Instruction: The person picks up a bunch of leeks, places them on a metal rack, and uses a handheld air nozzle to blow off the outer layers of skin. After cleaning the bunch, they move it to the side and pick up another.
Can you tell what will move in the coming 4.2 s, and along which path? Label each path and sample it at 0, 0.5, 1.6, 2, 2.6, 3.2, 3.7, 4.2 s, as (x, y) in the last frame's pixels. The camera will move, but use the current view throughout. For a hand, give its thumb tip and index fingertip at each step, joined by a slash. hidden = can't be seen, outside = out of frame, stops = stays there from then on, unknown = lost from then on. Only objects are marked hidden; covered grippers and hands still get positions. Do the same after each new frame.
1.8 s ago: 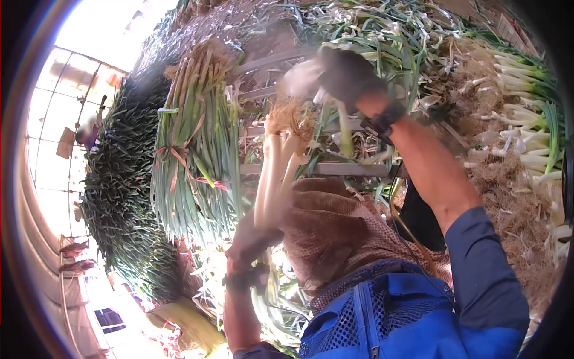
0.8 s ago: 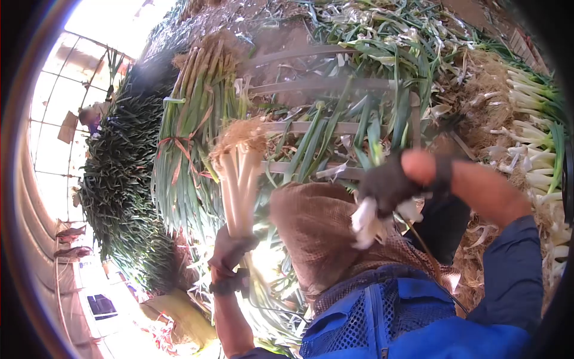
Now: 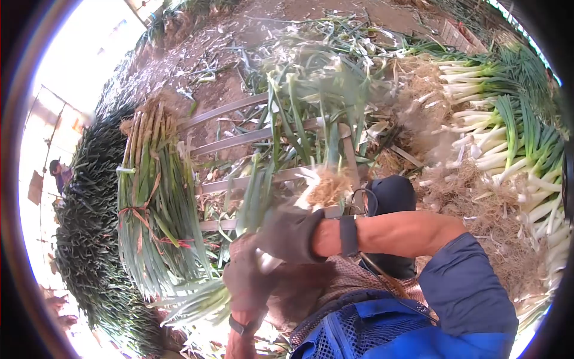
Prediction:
bunch of peeled leeks: (274, 251) (340, 97) hidden hidden hidden hidden hidden hidden
bundle of unpeeled leeks: (148, 202) (148, 202) (148, 202) (148, 202) (148, 202) (142, 194) (139, 192) (184, 191)
red binding string: (133, 212) (133, 212) (133, 212) (133, 212) (133, 212) (124, 212) (133, 204) (193, 209)
handful of loose leek leaves: hidden hidden hidden (299, 125) (273, 128) (295, 108) stops
left hand: (272, 266)/(257, 246) (277, 167)/(273, 117) (287, 204)/(279, 186) (234, 218)/(216, 209) (213, 199)/(216, 191) (135, 201)/(134, 202) (154, 188)/(155, 191) (232, 227)/(230, 224)
right hand: (276, 248)/(277, 244) (328, 137)/(328, 129) (374, 127)/(369, 125) (317, 188)/(329, 179) (286, 122)/(286, 120) (274, 176)/(282, 170) stops

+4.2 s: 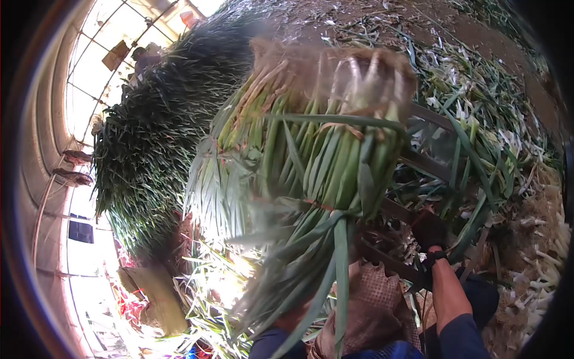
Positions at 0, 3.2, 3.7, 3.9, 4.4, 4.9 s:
bundle of unpeeled leeks: (323, 184) (356, 235) stops
long knife: hidden (454, 316) (474, 322) (486, 324) hidden (381, 300)
red binding string: (314, 204) hidden hidden hidden hidden (342, 282)
right hand: (413, 216)/(420, 220) (460, 304)/(458, 305) unknown

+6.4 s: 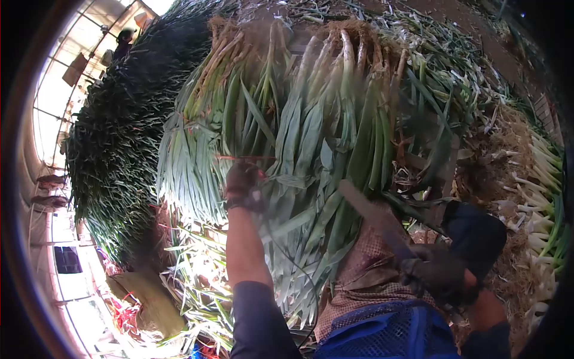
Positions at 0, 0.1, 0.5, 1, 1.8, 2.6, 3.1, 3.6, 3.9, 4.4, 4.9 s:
long knife: (377, 220) (350, 223) (287, 211) (467, 175) hidden hidden hidden hidden hidden hidden hidden
red binding string: (247, 159) (245, 158) (242, 219) hidden hidden hidden hidden hidden hidden hidden hidden
air nozzle gun with hose: hidden hidden hidden hidden hidden hidden (461, 180) (493, 150) (508, 123) (437, 187) (437, 169)
left hand: (247, 163)/(248, 157) (241, 158)/(245, 154) (179, 213)/(190, 206) (196, 327)/(194, 328) (331, 194)/(331, 176) (384, 213)/(382, 209) (385, 210)/(385, 209) (396, 205)/(392, 202) (436, 163)/(428, 159) (421, 183)/(422, 184) (428, 166)/(426, 167)
right hand: (406, 261)/(401, 265) (384, 258)/(381, 263) (310, 234)/(312, 241) (469, 216)/(462, 214) (447, 282)/(446, 283) (454, 261)/(452, 261) (454, 178)/(454, 184) (491, 146)/(487, 148) (502, 167)/(495, 156) (449, 258)/(443, 243) (561, 188)/(558, 187)

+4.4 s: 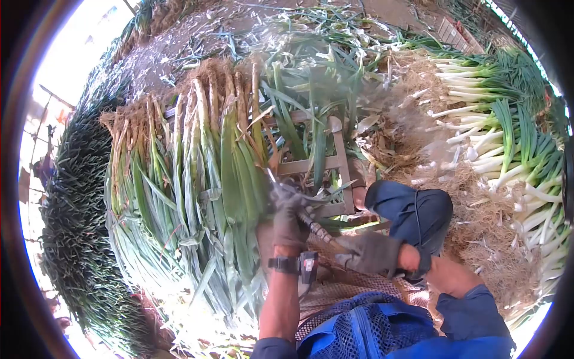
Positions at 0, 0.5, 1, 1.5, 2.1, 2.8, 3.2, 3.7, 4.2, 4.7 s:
air nozzle gun with hose: (291, 197) (258, 193) (311, 211) (320, 228) (375, 265) (331, 221) (308, 197) (285, 166) (263, 103) (278, 129)
single leek: hidden hidden hidden hidden hidden (257, 137) (257, 137) (257, 137) (256, 125) (272, 144)
left hand: (291, 193)/(295, 193) (254, 192)/(257, 191) (304, 212)/(302, 199) (311, 229)/(313, 226) (440, 280)/(440, 266) (327, 239)/(327, 234) (316, 197)/(322, 195) (274, 164)/(274, 164) (265, 143)/(252, 133) (280, 170)/(271, 165)
right hand: (341, 258)/(334, 243) (475, 103)/(471, 104) (474, 103)/(459, 117) (386, 83)/(377, 108) (294, 73)/(287, 94) (330, 232)/(337, 225) (327, 224)/(329, 201) (295, 191)/(293, 161) (271, 122)/(270, 103) (281, 148)/(280, 130)

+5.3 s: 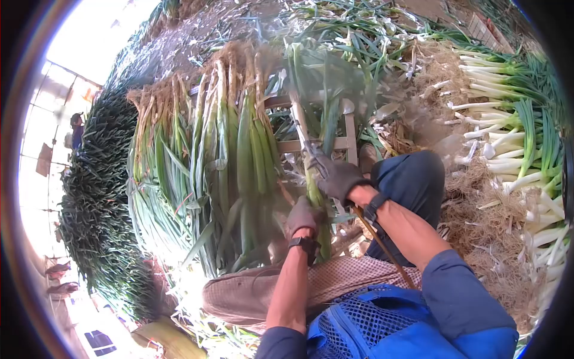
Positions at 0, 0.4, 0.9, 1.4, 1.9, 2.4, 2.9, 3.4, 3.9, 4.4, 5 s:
air nozzle gun with hose: (316, 160) (325, 172) (315, 152) (287, 140) (255, 111) (249, 82) (305, 171) (314, 184) (281, 131) (265, 115) (309, 166)
single leek: (310, 175) (311, 175) (309, 169) (334, 192) (334, 192) hidden hidden hidden hidden hidden hidden
single leek: hidden hidden hidden (250, 137) (243, 121) (253, 116) (271, 149) (269, 160) (268, 159) (270, 155) (273, 157)
left hand: (320, 206)/(309, 205) (320, 201)/(307, 194) (322, 188)/(312, 174) (292, 167)/(286, 156) (254, 134)/(245, 126) (266, 128)/(255, 129) (288, 170)/(284, 169) (273, 173)/(276, 169) (265, 173)/(261, 171) (287, 171)/(276, 177) (285, 168)/(281, 170)
right hand: (319, 180)/(318, 150) (329, 199)/(328, 163) (326, 179)/(321, 148) (297, 167)/(294, 133) (267, 134)/(266, 113) (263, 104)/(263, 90) (315, 194)/(308, 166) (330, 213)/(318, 182) (300, 153)/(294, 127) (286, 136)/(278, 114) (329, 189)/(312, 154)

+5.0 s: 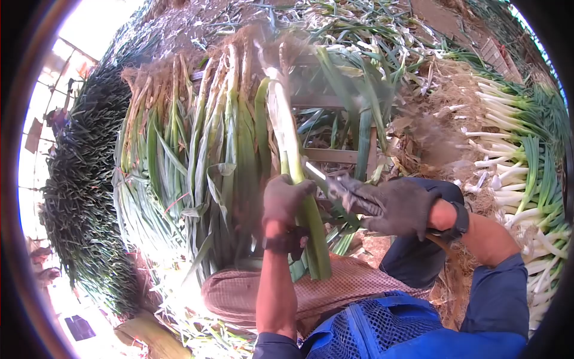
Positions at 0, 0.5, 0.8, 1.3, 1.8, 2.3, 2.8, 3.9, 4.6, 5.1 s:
air nozzle gun with hose: (345, 191) (317, 119) (356, 143) (383, 68) (348, 138) (308, 159) (299, 79) (339, 144) (278, 151) (279, 152)
single leek: (296, 171) (311, 175) (342, 176) (383, 176) (373, 163) stops
single leek: hidden hidden hidden (293, 131) (290, 140) (284, 142) (286, 126) (377, 164) (387, 183) (387, 183)
left hand: (310, 185)/(302, 186) (330, 200)/(317, 199) (362, 200)/(345, 199) (396, 197)/(378, 192) (300, 155)/(293, 155) (300, 164)/(294, 161) (299, 145)/(280, 134) (383, 203)/(372, 203) (273, 164)/(273, 161) (259, 142)/(260, 136)
right hand: (367, 220)/(349, 178) (326, 144)/(322, 113) (371, 170)/(355, 133) (385, 82)/(375, 66) (359, 164)/(354, 132) (317, 176)/(315, 151) (301, 93)/(299, 77) (343, 186)/(336, 149) (281, 171)/(281, 146) (286, 170)/(281, 146)

